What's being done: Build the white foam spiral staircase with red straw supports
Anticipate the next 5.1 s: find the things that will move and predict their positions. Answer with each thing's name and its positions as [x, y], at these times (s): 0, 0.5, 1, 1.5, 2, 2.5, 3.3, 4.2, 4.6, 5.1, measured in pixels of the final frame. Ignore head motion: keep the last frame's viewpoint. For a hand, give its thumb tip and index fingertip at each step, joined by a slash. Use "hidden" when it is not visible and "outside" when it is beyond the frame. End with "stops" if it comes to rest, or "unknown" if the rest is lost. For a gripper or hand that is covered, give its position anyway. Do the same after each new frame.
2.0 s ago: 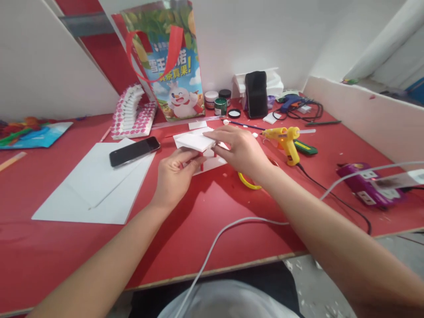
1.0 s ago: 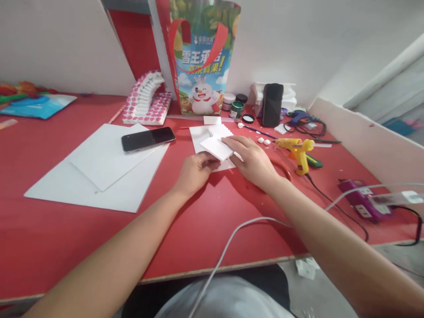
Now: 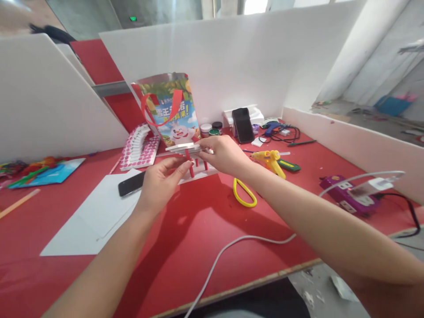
white foam spiral staircase model: [192, 158] [196, 174] [198, 175] [198, 175] [197, 175] [199, 174] [203, 175] stops
short red straw piece: [189, 163] [200, 187] hidden hidden hidden hidden [208, 207] [204, 200] [219, 199] [224, 186]
scissors with yellow and red handles: [242, 185] [242, 185] [242, 185] [242, 185] [242, 185] [242, 185] [239, 178] [246, 175] [235, 187] [251, 182]
left hand: [191, 162]/[190, 160] [203, 191]/[201, 183] [204, 192]/[206, 188] [202, 191]/[205, 188] [204, 192]/[203, 186] [205, 191]/[207, 194] [211, 208]/[208, 209] [202, 200]/[199, 198] [220, 200]/[215, 195] [223, 189]/[229, 192]
right hand: [200, 152]/[198, 155] [208, 175]/[199, 168] [214, 181]/[201, 172] [214, 181]/[201, 172] [214, 180]/[202, 171] [215, 177]/[203, 170] [240, 180]/[244, 177] [243, 189]/[243, 175] [222, 199]/[232, 179] [233, 201]/[240, 175]

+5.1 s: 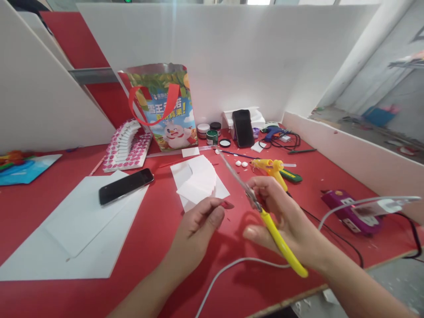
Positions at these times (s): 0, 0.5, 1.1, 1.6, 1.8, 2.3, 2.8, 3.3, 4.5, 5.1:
scissors with yellow and red handles: [265, 216] [256, 236] [252, 237] [256, 241] [264, 244] [293, 241] [285, 211] [256, 196] [245, 199] [245, 199]
left hand: [223, 208]/[230, 211] [214, 219]/[221, 220] [216, 219]/[219, 231] [219, 224]/[231, 227] [224, 224]/[237, 228] [257, 212]/[251, 227] [225, 223]/[229, 239] [164, 185]/[175, 191] [164, 192]/[173, 190] [164, 194]/[173, 189]
right hand: [236, 229]/[244, 194] [237, 267]/[240, 218] [232, 272]/[236, 219] [237, 273]/[240, 224] [242, 278]/[244, 229] [261, 252]/[275, 249] [272, 212]/[277, 213] [257, 200]/[262, 199] [245, 169]/[241, 170] [237, 183]/[236, 189]

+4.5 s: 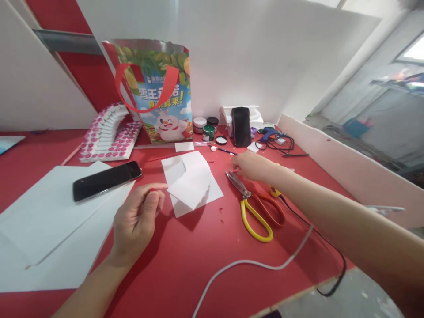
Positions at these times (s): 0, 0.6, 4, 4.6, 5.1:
short red straw piece: hidden hidden [143, 195] [163, 193] [171, 196]
yellow hot glue gun: [274, 184] [274, 184] hidden [236, 185] [224, 193]
left hand: [156, 193]/[166, 190] [156, 194]/[166, 189] [140, 182]/[148, 187] [163, 199]/[174, 186] [170, 199]/[177, 195]
right hand: [243, 170]/[238, 170] [234, 184]/[233, 190] unknown

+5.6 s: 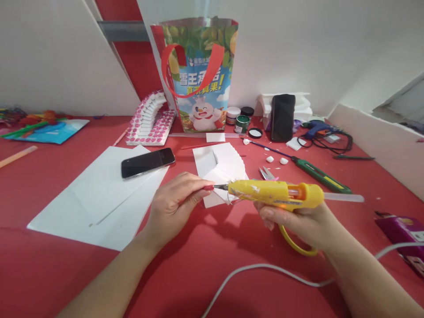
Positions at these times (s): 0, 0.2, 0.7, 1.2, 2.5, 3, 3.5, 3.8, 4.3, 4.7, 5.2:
short red straw piece: [207, 187] [207, 187] [208, 188] [208, 188] [208, 187] [208, 187] [206, 187] [206, 187] [206, 186] [205, 182] [193, 174]
yellow hot glue gun: [279, 194] [278, 195] [277, 195] [277, 194] [277, 194] [277, 194] [276, 194] [276, 194] [276, 192] [285, 192] [336, 158]
left hand: [206, 191]/[215, 188] [207, 191]/[217, 186] [208, 191]/[217, 186] [208, 192]/[217, 189] [208, 192]/[214, 190] [207, 192]/[214, 190] [206, 190]/[211, 189] [206, 191]/[211, 190] [208, 190]/[210, 190] [206, 188]/[208, 188] [193, 180]/[196, 174]
right hand: [258, 208]/[267, 218] [257, 209]/[266, 219] [257, 210]/[266, 217] [257, 210]/[267, 218] [257, 209]/[265, 216] [257, 209]/[264, 215] [256, 209]/[262, 216] [257, 210]/[265, 216] [258, 209]/[268, 219] [272, 210]/[266, 216] [326, 166]/[300, 174]

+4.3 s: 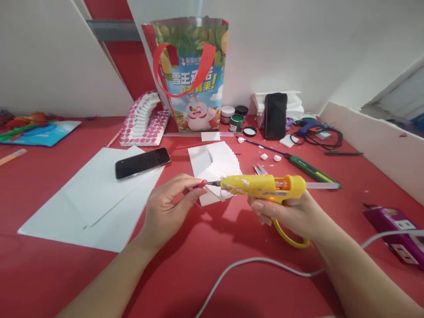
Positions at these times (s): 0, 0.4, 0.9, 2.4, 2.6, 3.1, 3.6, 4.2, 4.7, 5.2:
short red straw piece: [201, 184] [199, 180] [188, 172] [153, 165] [165, 178] [204, 202] stops
yellow hot glue gun: [267, 187] [275, 187] [321, 152] [307, 153] [301, 156] [283, 188] [274, 194] stops
left hand: [202, 188]/[205, 188] [201, 186]/[202, 186] [188, 178]/[190, 173] [153, 160]/[153, 161] [168, 176]/[171, 171] [211, 208]/[207, 215] stops
right hand: [250, 204]/[261, 213] [262, 204]/[258, 211] [312, 160]/[290, 169] [297, 157]/[283, 166] [291, 160]/[278, 171] [275, 203]/[274, 215] [261, 211]/[270, 221] [257, 211]/[262, 218] stops

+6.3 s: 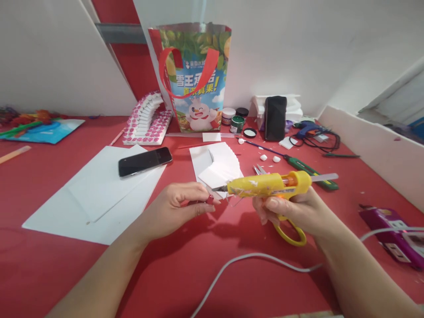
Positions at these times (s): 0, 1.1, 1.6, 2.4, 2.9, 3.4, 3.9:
short red straw piece: [210, 200] [210, 205] [203, 204] [201, 198] [209, 195] [214, 193] hidden
yellow hot glue gun: [272, 186] [323, 170] [324, 178] [324, 183] stops
left hand: [213, 205]/[219, 206] [216, 212]/[217, 215] [210, 211]/[215, 211] [207, 202]/[208, 204] [212, 201]/[214, 201] [216, 200]/[219, 198] [220, 198]/[220, 196]
right hand: [264, 201]/[265, 214] [307, 168]/[305, 174] [307, 178]/[314, 190] [246, 195]/[239, 171] [235, 183]/[223, 169] [234, 183]/[223, 171] [232, 182]/[223, 172]

